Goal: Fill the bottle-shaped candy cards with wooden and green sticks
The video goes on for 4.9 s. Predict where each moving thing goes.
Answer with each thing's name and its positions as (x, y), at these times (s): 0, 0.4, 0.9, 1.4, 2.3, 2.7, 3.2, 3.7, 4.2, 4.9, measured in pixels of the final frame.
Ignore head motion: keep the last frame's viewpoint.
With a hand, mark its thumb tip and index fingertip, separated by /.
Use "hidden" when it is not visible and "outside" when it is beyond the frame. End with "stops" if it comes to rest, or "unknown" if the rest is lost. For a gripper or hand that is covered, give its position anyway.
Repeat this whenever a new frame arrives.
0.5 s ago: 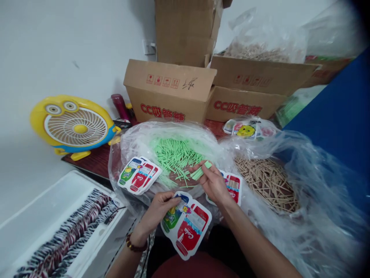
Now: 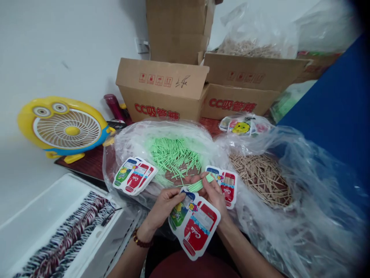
bottle-shaped candy card: (194, 222) (196, 220) (199, 220) (201, 212) (222, 194) (228, 187) (241, 190) (250, 195) (248, 207) (239, 213)
bunch of green sticks: (200, 183) (206, 183) (206, 184) (201, 183) (210, 183) (217, 178) (229, 181) (239, 184) hidden hidden
left hand: (186, 194)/(188, 200) (189, 194)/(190, 200) (192, 194)/(193, 199) (195, 187)/(197, 187) (206, 174)/(211, 176) (223, 182)/(222, 177) (238, 187)/(236, 180) (253, 191)/(248, 183) (257, 198)/(248, 190) (245, 205)/(240, 204)
right hand: (203, 178)/(203, 177) (209, 177)/(208, 175) (208, 179)/(206, 178) (202, 188)/(194, 171) (228, 173)/(220, 164) (234, 174)/(228, 169) (245, 178)/(243, 181) (255, 181)/(253, 184) (252, 189)/(251, 193) (274, 190)/(272, 192)

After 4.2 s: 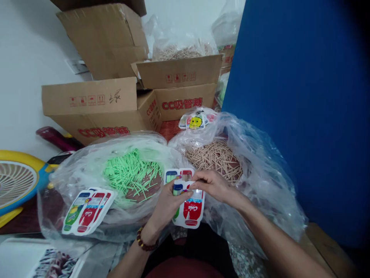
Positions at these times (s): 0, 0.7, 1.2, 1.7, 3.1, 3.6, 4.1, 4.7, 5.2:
bottle-shaped candy card: (188, 204) (186, 212) (182, 211) (178, 210) (179, 211) (179, 215) (179, 216) (181, 218) (180, 219)
bunch of wooden sticks: hidden hidden hidden hidden hidden (223, 153) (216, 166) (223, 167) (219, 164)
left hand: (193, 192)/(190, 186) (189, 201)/(190, 201) (184, 198)/(186, 198) (182, 198)/(183, 197) (181, 198)/(182, 197) (182, 201)/(183, 199) (182, 201)/(183, 200) (184, 204)/(185, 202) (183, 205)/(185, 202)
right hand: (190, 185)/(192, 188) (223, 173)/(224, 175) (218, 174)/(218, 175) (237, 172)/(230, 172) (221, 162)/(219, 162) (222, 155)/(220, 156) (215, 165)/(215, 168) (220, 164)/(219, 164) unknown

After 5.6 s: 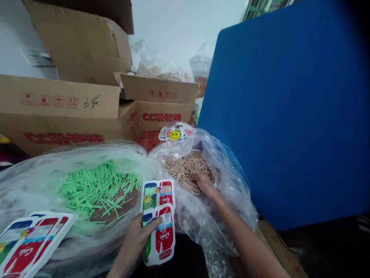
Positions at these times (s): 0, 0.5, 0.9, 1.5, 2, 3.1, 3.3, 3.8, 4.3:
bottle-shaped candy card: (159, 234) (165, 233) (165, 234) (162, 231) (164, 216) (170, 194) (168, 195) (159, 198) (145, 203)
bunch of wooden sticks: (195, 173) (197, 175) (178, 186) (174, 190) (175, 187) (177, 185) (174, 185) (164, 187) (149, 191)
left hand: (163, 218)/(164, 216) (168, 217)/(169, 216) (169, 217)/(171, 215) (166, 215)/(167, 213) (170, 204)/(170, 199) (174, 185)/(172, 183) (173, 193)/(171, 186) (165, 192)/(163, 190) (151, 193)/(150, 188)
right hand: (196, 173)/(193, 176) (195, 170)/(193, 170) (179, 180)/(178, 179) (173, 186)/(172, 186) (173, 187)/(172, 179) (177, 189)/(175, 181) (172, 195)/(170, 187) (170, 203)/(170, 198) (166, 230)/(164, 231)

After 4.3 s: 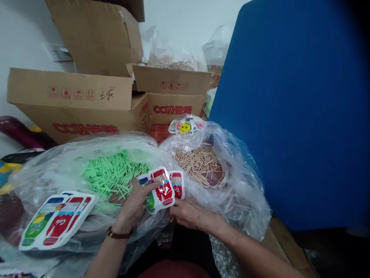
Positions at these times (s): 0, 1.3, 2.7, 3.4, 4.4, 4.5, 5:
bottle-shaped candy card: (157, 190) (176, 202) (184, 205) (184, 204) (183, 203) (183, 204) (178, 199)
bunch of wooden sticks: (161, 180) (181, 191) (191, 195) (191, 195) (190, 193) (190, 195) (184, 188)
single wooden stick: hidden (208, 165) (193, 174) (195, 176) hidden hidden hidden
left hand: (162, 182)/(161, 177) (181, 195)/(181, 191) (192, 199)/(191, 194) (193, 198)/(192, 191) (191, 191)/(191, 188) (188, 187)/(189, 187) (177, 181)/(181, 183)
right hand: (176, 217)/(174, 217) (207, 163)/(207, 166) (193, 175)/(193, 178) (194, 177)/(192, 183) (190, 181)/(194, 189) (189, 181)/(192, 190) (188, 181)/(185, 178)

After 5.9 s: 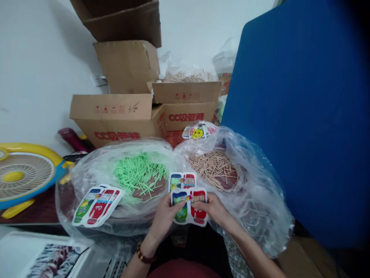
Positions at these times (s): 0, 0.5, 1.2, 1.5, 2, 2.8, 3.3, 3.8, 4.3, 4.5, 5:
bottle-shaped candy card: (189, 206) (181, 189) (176, 187) stops
bottle-shaped candy card: (94, 205) (94, 205) (97, 205) (99, 206) (100, 207) (93, 205) (87, 201) (98, 207) (134, 223) (128, 233) (126, 231)
bunch of wooden sticks: (198, 199) (186, 182) hidden hidden hidden hidden hidden hidden hidden hidden hidden
bunch of green sticks: hidden hidden hidden hidden hidden (138, 169) (143, 179) (146, 176) (148, 176) hidden hidden
left hand: (185, 201)/(184, 195) (173, 193)/(170, 179) (88, 202)/(84, 199) (89, 200)/(84, 197) (92, 196)/(86, 195) (83, 194)/(84, 199) (75, 193)/(77, 191) (88, 196)/(91, 192) (128, 206)/(126, 212) (123, 212)/(123, 217) (120, 213)/(121, 215)
right hand: (192, 204)/(191, 201) (194, 183)/(194, 173) (146, 176)/(146, 177) (143, 173)/(142, 174) (139, 172)/(138, 173) (137, 169)/(138, 175) (139, 183)/(139, 184) (142, 175)/(144, 175) (145, 174)/(146, 174) (147, 190)/(144, 193) (151, 190)/(148, 192)

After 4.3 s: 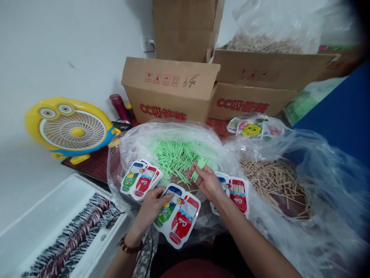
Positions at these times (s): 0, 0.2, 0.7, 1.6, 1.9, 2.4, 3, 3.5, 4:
bottle-shaped candy card: (177, 215) (169, 221) (168, 220) (172, 218) (190, 229) (203, 231) (226, 238) (230, 229) (225, 214)
bunch of green sticks: (198, 169) hidden hidden (195, 178) (204, 178) (209, 191) (240, 187) (233, 194) (217, 188)
left hand: (174, 195)/(170, 199) (168, 199)/(166, 203) (165, 200)/(164, 201) (167, 200)/(167, 200) (183, 203)/(181, 206) (199, 201)/(196, 205) (210, 208)/(202, 221) (215, 207)/(213, 209) (205, 194)/(207, 193)
right hand: (195, 166)/(194, 165) (191, 183)/(188, 184) (192, 182)/(188, 182) (190, 181)/(189, 182) (201, 173)/(200, 173) (206, 194)/(203, 198) (244, 179)/(240, 179) (227, 196)/(223, 195) (216, 181)/(205, 179)

